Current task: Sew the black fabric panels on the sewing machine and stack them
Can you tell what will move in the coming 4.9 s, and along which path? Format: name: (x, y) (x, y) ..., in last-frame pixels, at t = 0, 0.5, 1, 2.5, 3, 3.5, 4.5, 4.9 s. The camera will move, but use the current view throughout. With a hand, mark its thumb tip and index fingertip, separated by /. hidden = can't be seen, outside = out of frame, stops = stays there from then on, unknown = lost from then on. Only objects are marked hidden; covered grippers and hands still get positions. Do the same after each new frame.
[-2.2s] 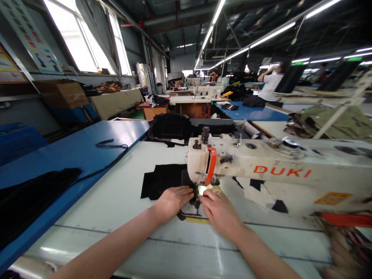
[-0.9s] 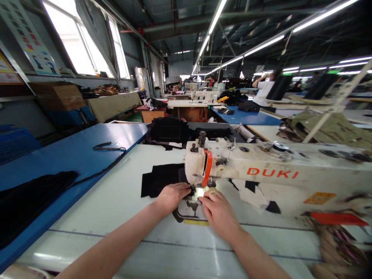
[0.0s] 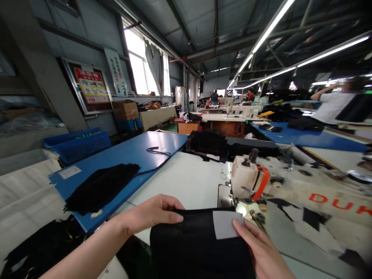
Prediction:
black fabric panel: (199, 244) (195, 246) (189, 247) (208, 233) (209, 233) (208, 232) (203, 235) (209, 242)
left hand: (184, 220)/(187, 219) (176, 233)/(182, 225) (196, 224)/(195, 228) (227, 208)/(224, 207) (226, 207)/(223, 206) (226, 208)/(223, 206) (223, 208)/(222, 204) (228, 215)/(227, 211)
right hand: (234, 220)/(230, 219) (230, 224)/(226, 226) unknown

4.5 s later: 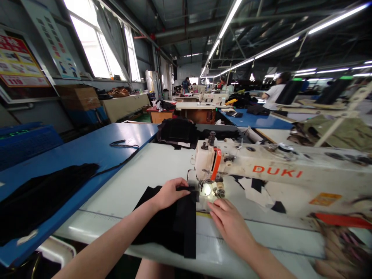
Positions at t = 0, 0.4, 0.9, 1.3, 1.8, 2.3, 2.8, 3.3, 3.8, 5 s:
black fabric panel: (169, 223) (175, 228) (175, 226) (176, 225) (175, 224) (175, 225) (172, 224) (174, 206) (173, 204) (176, 196)
left hand: (189, 192)/(188, 189) (193, 197)/(193, 194) (193, 197)/(193, 194) (194, 196)/(193, 193) (193, 196)/(193, 192) (193, 196)/(194, 192) (196, 208)/(201, 202) (195, 200)/(202, 192) (195, 199)/(202, 191) (195, 192)/(202, 186)
right hand: (212, 213)/(205, 207) (206, 216)/(201, 215) (208, 217)/(200, 210) (209, 217)/(200, 209) (210, 217)/(203, 216) (208, 207)/(202, 205) (208, 207)/(202, 204) (208, 198)/(203, 198) (208, 197)/(203, 196) (211, 198)/(205, 196)

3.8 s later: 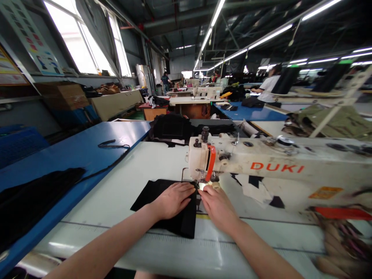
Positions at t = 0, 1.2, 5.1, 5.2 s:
black fabric panel: (167, 207) (170, 198) hidden hidden
black fabric panel: hidden hidden (145, 266) (154, 265)
left hand: (190, 200)/(197, 191) (191, 193)/(197, 186) (131, 261)/(140, 247) (145, 250)/(153, 242)
right hand: (204, 197)/(199, 196) (207, 198)/(201, 197) (188, 232)/(185, 207) (190, 231)/(185, 215)

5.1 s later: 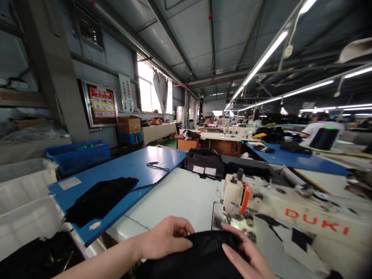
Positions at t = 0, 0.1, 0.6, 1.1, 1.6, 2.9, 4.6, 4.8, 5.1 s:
black fabric panel: (196, 258) (201, 263) (208, 268) (201, 271) (204, 275) (209, 276) (181, 219) stops
left hand: (192, 246)/(193, 244) (197, 247)/(199, 248) (209, 240)/(206, 252) (209, 242)/(208, 247) (215, 253)/(212, 252) (210, 253)/(217, 248) (197, 232)/(208, 233) stops
right hand: (229, 244)/(223, 231) (230, 244)/(223, 237) (233, 238)/(229, 243) (224, 236)/(214, 242) (213, 253)/(209, 258) (225, 250)/(222, 254) (287, 234)/(288, 240) (290, 229)/(296, 240) (294, 234)/(294, 237)

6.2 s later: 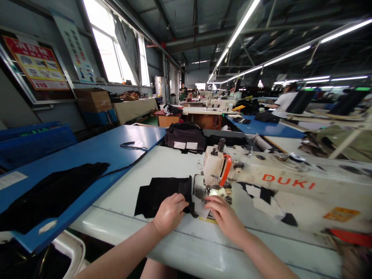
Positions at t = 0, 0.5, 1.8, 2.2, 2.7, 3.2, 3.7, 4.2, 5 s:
black fabric panel: (163, 196) (164, 195) (179, 191) (178, 191) (178, 191) (179, 191) (178, 192) (179, 191) (184, 184)
left hand: (179, 207)/(189, 206) (180, 204)/(190, 201) (200, 212)/(205, 209) (200, 213)/(205, 209) (201, 214)/(206, 210) (201, 214)/(205, 211) (198, 215)/(203, 213) (197, 213)/(203, 211) (201, 203)/(207, 201)
right hand: (215, 208)/(206, 210) (210, 228)/(201, 216) (215, 218)/(208, 215) (215, 217)/(207, 214) (216, 218)/(207, 216) (214, 215)/(206, 212) (212, 217)/(205, 214) (213, 214)/(207, 213) (216, 206)/(211, 203)

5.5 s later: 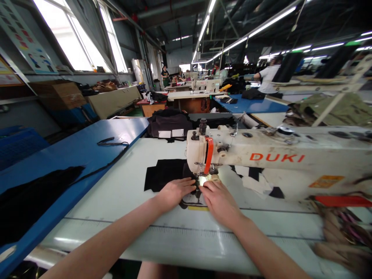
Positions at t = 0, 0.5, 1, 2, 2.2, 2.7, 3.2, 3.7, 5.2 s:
black fabric panel: (169, 176) (168, 174) (169, 171) (158, 205) (131, 254) (134, 257) (105, 276) (151, 236) (159, 219)
white fabric patch: hidden hidden hidden (176, 214) (177, 221) (172, 223) hidden hidden hidden
left hand: (189, 191)/(196, 189) (189, 189)/(196, 186) (189, 184)/(197, 182) (151, 211)/(158, 209) (108, 222)/(118, 228) (93, 248)/(109, 236) (123, 233)/(126, 224) (177, 204)/(177, 203) (185, 197)/(184, 195)
right hand: (205, 193)/(199, 191) (205, 192)/(200, 191) (208, 192)/(201, 190) (188, 207)/(191, 213) (191, 207)/(192, 205) (184, 205)/(184, 199) (141, 250)/(138, 221) (183, 204)/(178, 204) (244, 174)/(242, 177)

